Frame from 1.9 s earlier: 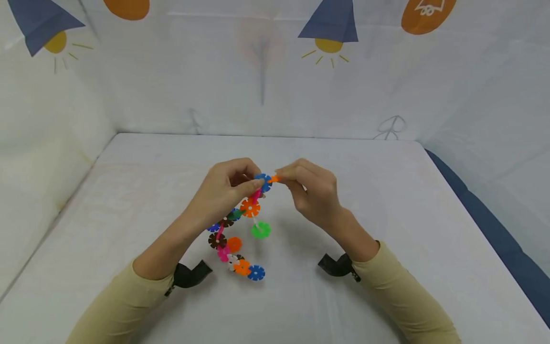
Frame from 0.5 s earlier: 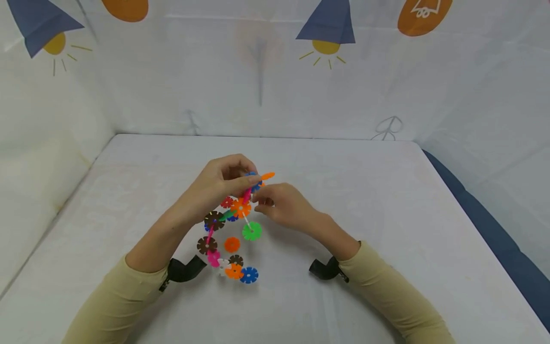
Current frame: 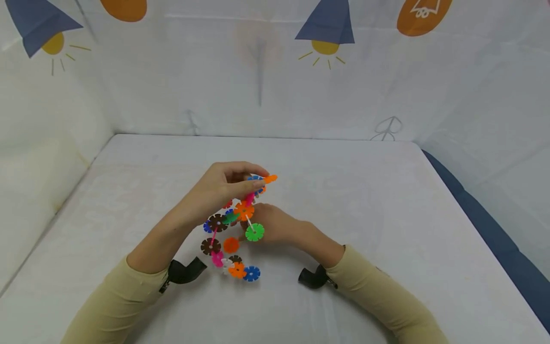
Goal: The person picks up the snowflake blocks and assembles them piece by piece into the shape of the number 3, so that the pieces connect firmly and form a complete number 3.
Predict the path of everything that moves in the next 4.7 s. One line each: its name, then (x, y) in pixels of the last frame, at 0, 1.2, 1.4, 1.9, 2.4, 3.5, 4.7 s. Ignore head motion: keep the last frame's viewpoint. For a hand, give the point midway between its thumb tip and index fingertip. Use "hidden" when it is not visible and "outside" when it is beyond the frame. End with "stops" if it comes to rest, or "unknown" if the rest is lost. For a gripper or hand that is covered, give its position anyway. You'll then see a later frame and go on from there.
orange snowflake block: (231, 245) (237, 246) (240, 241) (255, 212) (272, 180) (281, 172) (277, 173)
left hand: (264, 179) (262, 179) (258, 177) (254, 175) (254, 175) (259, 180) (258, 182)
right hand: (240, 238) (235, 247) (236, 242) (260, 212) (272, 180) (282, 170) (276, 171)

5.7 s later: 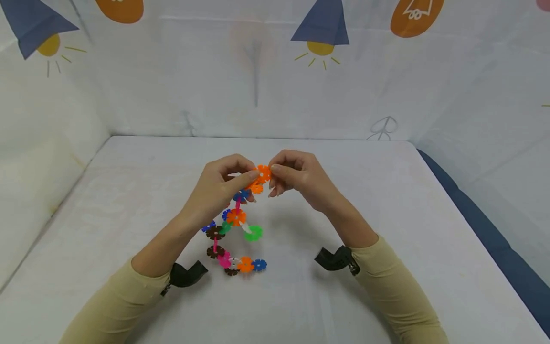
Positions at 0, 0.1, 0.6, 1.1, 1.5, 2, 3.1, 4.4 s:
small brown snowflake block: (231, 269) (231, 269) (231, 269) (231, 269) (231, 269) (237, 268) (263, 217) (279, 179)
right hand: (269, 173) (267, 177) (245, 233) (231, 268) (231, 274) (236, 271) (266, 219) (279, 185)

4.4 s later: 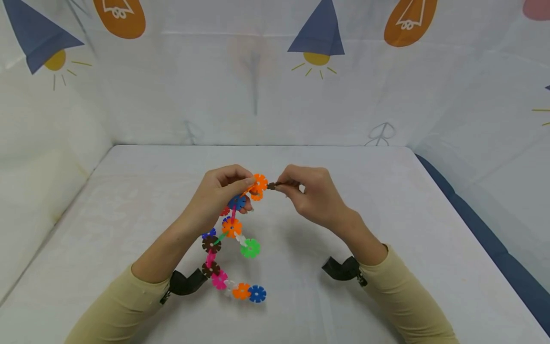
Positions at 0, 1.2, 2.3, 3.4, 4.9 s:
right hand: (276, 191) (279, 192) (277, 191) (267, 184) (270, 189)

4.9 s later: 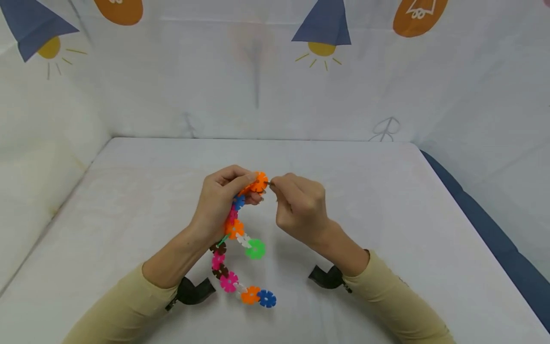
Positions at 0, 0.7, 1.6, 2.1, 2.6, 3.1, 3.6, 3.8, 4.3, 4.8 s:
multicolored snowflake block assembly: (230, 241) (226, 238) (225, 239) (228, 242) (249, 238) (248, 231) (243, 235) (242, 237) stops
small brown snowflake block: (271, 183) (270, 175) (271, 179) (270, 184) (270, 177) (264, 175) (262, 173) (263, 175) stops
right hand: (272, 186) (271, 179) (270, 184) (271, 187) (271, 179) (266, 175) (264, 178) (262, 182) (254, 189) (254, 193)

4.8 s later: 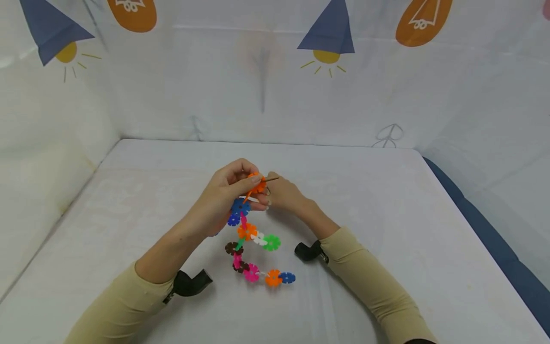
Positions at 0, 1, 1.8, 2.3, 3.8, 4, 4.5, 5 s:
multicolored snowflake block assembly: (245, 238) (243, 234) (240, 229) (241, 230) (238, 225) (241, 225) (243, 226) (247, 226)
orange snowflake block: (247, 198) (242, 189) (238, 186) (238, 186) (238, 191) stops
orange snowflake block: (256, 183) (252, 178) (247, 175) (247, 175) (247, 179) (249, 179) stops
small brown snowflake block: (271, 179) (265, 172) (260, 168) (259, 167) (259, 174) stops
small orange snowflake block: hidden (271, 179) (275, 172) (281, 165) (272, 171) (274, 170) (276, 172) (277, 166)
left hand: (260, 180) (252, 173) (249, 168) (248, 167) (250, 172) stops
right hand: (259, 195) (271, 182) (276, 170) (283, 163) (274, 169) (275, 170) (274, 173) (275, 167)

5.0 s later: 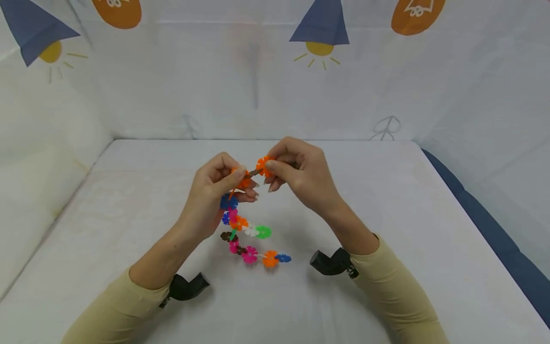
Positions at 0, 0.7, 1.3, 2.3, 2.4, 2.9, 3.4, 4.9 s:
multicolored snowflake block assembly: (238, 227) (241, 228) (237, 229) (226, 241) (225, 245) (227, 246) (227, 244) (225, 239)
orange snowflake block: (232, 193) (229, 204) (224, 204) (208, 209) (208, 213) (211, 216) (211, 215) (208, 210)
orange snowflake block: (242, 179) (235, 195) (228, 193) (212, 196) (211, 198) (215, 203) (215, 201) (211, 196)
small orange snowflake block: (265, 166) (259, 171) (252, 170) (238, 174) (237, 178) (242, 180) (242, 180) (236, 175)
small dark blue snowflake block: (227, 218) (227, 218) (227, 218) (227, 218) (227, 218) (230, 224) (228, 227) (249, 194)
left hand: (243, 172) (252, 172) (244, 170) (227, 173) (228, 177) (232, 182) (232, 181) (228, 175)
right hand: (265, 166) (262, 170) (259, 169) (235, 220) (233, 221) (233, 228) (228, 233) (250, 196)

